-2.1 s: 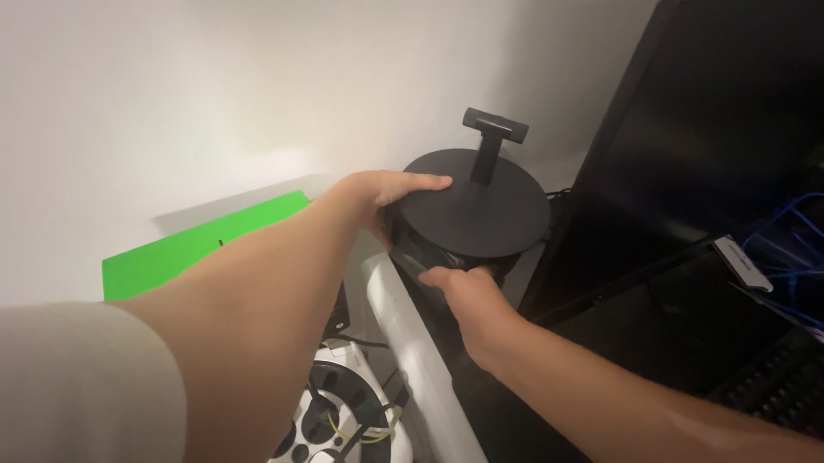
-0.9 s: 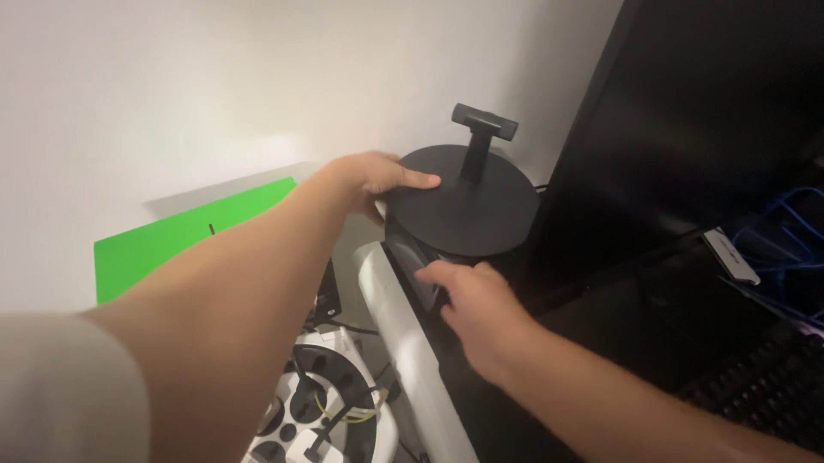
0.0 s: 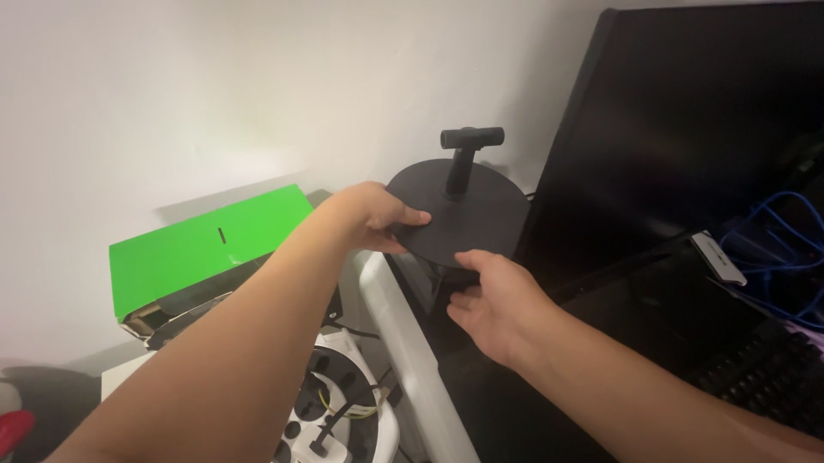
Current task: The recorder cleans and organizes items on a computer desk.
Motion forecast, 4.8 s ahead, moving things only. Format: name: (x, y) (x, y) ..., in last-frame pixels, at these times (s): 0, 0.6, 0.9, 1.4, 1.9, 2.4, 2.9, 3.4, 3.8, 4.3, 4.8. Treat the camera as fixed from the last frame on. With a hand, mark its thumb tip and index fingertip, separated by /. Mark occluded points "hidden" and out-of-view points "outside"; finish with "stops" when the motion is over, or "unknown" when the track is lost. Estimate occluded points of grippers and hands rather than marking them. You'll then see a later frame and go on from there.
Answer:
large black desk mat: (631, 328) (631, 328) (631, 328) (631, 328) (631, 328) (631, 328) (631, 328) (631, 328) (743, 338) (711, 335) (683, 326)
left hand: (428, 217)/(409, 227) (445, 259)/(374, 195) (473, 309)/(404, 225) (561, 363)/(473, 265) outside/(609, 408) outside/(602, 430) (541, 398)/(515, 385) (494, 338)/(448, 313) (488, 336)/(446, 291) (458, 318)/(437, 297) (447, 310)/(429, 294)
right hand: (464, 256)/(466, 268) (477, 289)/(501, 297) (523, 302)/(542, 307) (658, 352)/(656, 341) outside/(802, 394) outside/(790, 375) (710, 295)/(693, 282) (632, 243)/(619, 206) (631, 232)/(621, 217) (637, 237)/(630, 229) (637, 229)/(630, 218)

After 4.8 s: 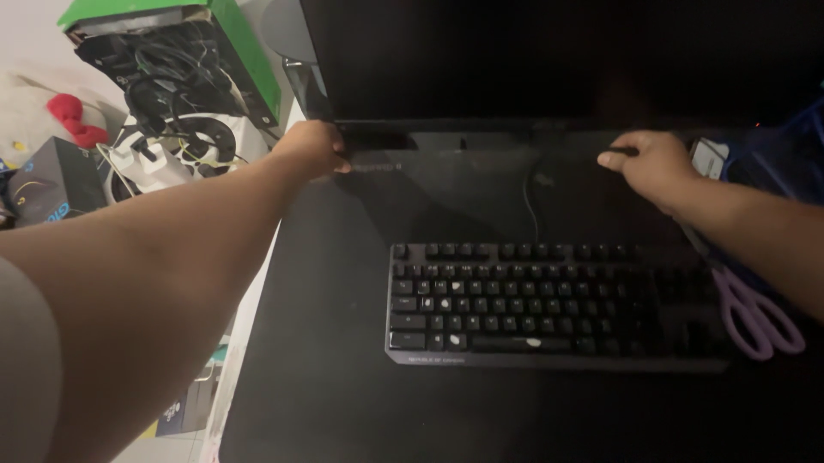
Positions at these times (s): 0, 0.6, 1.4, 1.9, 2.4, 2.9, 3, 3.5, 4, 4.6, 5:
large black desk mat: (502, 231) (508, 234) (372, 362) stops
white RAM stick: (708, 161) (708, 161) (713, 159) (734, 152) (424, 216) (345, 264) (348, 263) (348, 246) (388, 242) stops
white RAM stick: (184, 287) (184, 287) (184, 287) (184, 287) (184, 287) (184, 287) (184, 287) (204, 272) (204, 253) (230, 254) (257, 253)
left hand: (344, 171)/(337, 153) (347, 172)/(326, 168) (387, 210)/(372, 204) (371, 229)/(349, 202) (331, 267)/(330, 243) (269, 292)/(276, 254) (234, 294)/(241, 260) (187, 290)/(188, 284) (185, 280)/(191, 277) (220, 276)/(227, 263) (195, 231)/(231, 241)
right hand: (601, 158)/(610, 148) (604, 159)/(615, 149) (688, 196)/(698, 175) (755, 193)/(733, 147) (428, 234)/(405, 198) (332, 292)/(342, 229) (323, 297)/(334, 232) (288, 304)/(305, 243) (234, 303)/(241, 243) (172, 312)/(217, 250) (214, 283)/(239, 228)

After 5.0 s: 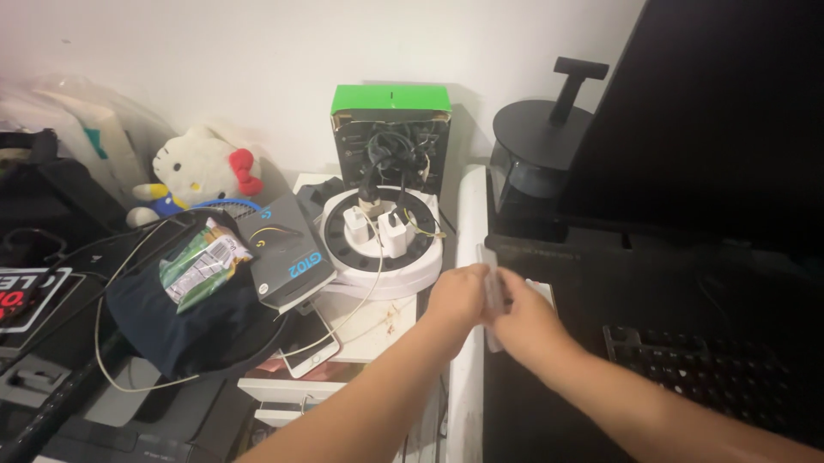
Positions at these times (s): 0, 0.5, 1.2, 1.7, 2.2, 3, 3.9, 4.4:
white RAM stick: (491, 296) (534, 302) (532, 272) (532, 273) (553, 294) (575, 302) stops
left hand: (478, 270)/(489, 282) (494, 314)/(499, 312) (473, 319)/(480, 304) (518, 390)/(521, 365) (513, 392)/(502, 369) (519, 430)/(515, 384) outside outside
right hand: (480, 314)/(491, 273) (533, 321)/(549, 293) (532, 308)/(550, 280) (524, 298)/(548, 266) (542, 329)/(564, 295) (568, 398)/(608, 349) outside outside

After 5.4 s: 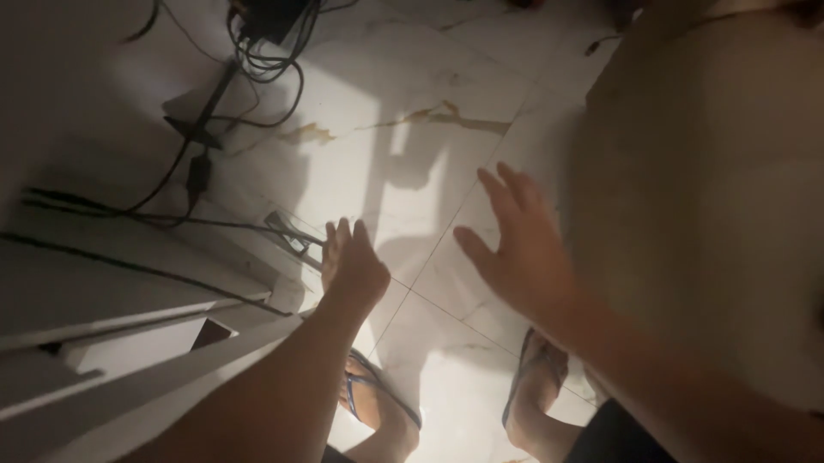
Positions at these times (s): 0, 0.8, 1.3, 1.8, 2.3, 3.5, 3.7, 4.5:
silver and black RAM stick: (291, 237) (291, 237) (291, 237) (291, 237) (291, 237) (423, 199) (424, 203) (434, 238)
left hand: (366, 264)/(354, 218) (391, 251)/(362, 204) (399, 214)/(369, 171) (374, 207)/(345, 176) (345, 182)/(306, 176) (374, 186)/(354, 162) (369, 184)/(354, 161) (413, 157)/(402, 153)
right hand: (461, 233)/(484, 171) (441, 255)/(456, 196) (445, 225)/(460, 166) (453, 188)/(469, 134) (457, 173)/(472, 120) (463, 160)/(479, 107) (461, 159)/(477, 108) (424, 169)/(442, 111)

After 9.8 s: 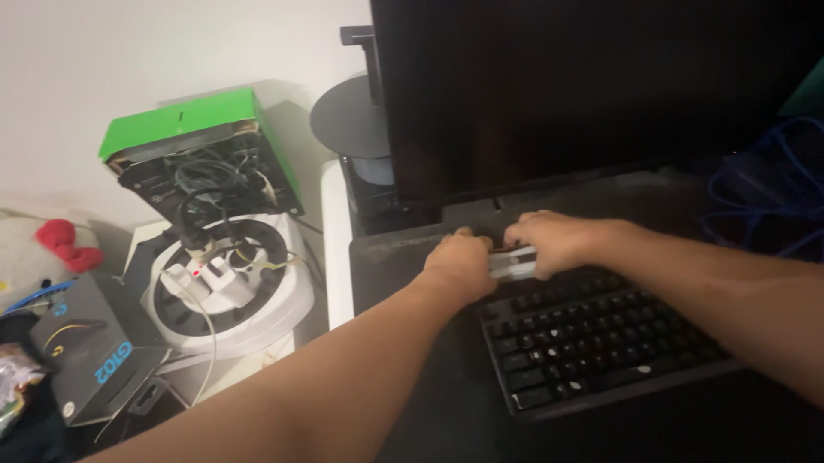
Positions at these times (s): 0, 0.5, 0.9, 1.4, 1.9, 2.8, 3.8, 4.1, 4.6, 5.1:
white RAM stick: (512, 266) (508, 260) (459, 230) (447, 229) (449, 233) (447, 238) (486, 256) stops
white RAM stick: (512, 271) (509, 265) (461, 235) (449, 234) (450, 238) (449, 243) (486, 261) stops
silver and black RAM stick: (511, 256) (507, 248) (457, 219) (443, 218) (446, 224) (444, 229) (487, 246) stops
blue cable: (770, 193) (770, 193) (770, 193) (770, 193) (770, 193) (770, 193) (770, 193) (770, 193) (735, 212) (745, 217)
left hand: (491, 288)/(488, 254) (479, 281)/(468, 251) (429, 247)/(417, 229) (423, 246)/(416, 214) (427, 256)/(421, 221) (427, 267)/(397, 224) (583, 350)/(551, 282) (642, 346)/(603, 282) (718, 313)/(666, 259) outside/(805, 206)
right hand: (541, 274)/(510, 248) (550, 273)/(524, 236) (497, 245)/(488, 205) (474, 242)/(470, 204) (475, 244)/(469, 210) (484, 252)/(484, 202) (699, 324)/(718, 271) (779, 297)/(777, 257) (807, 282)/(795, 276) outside

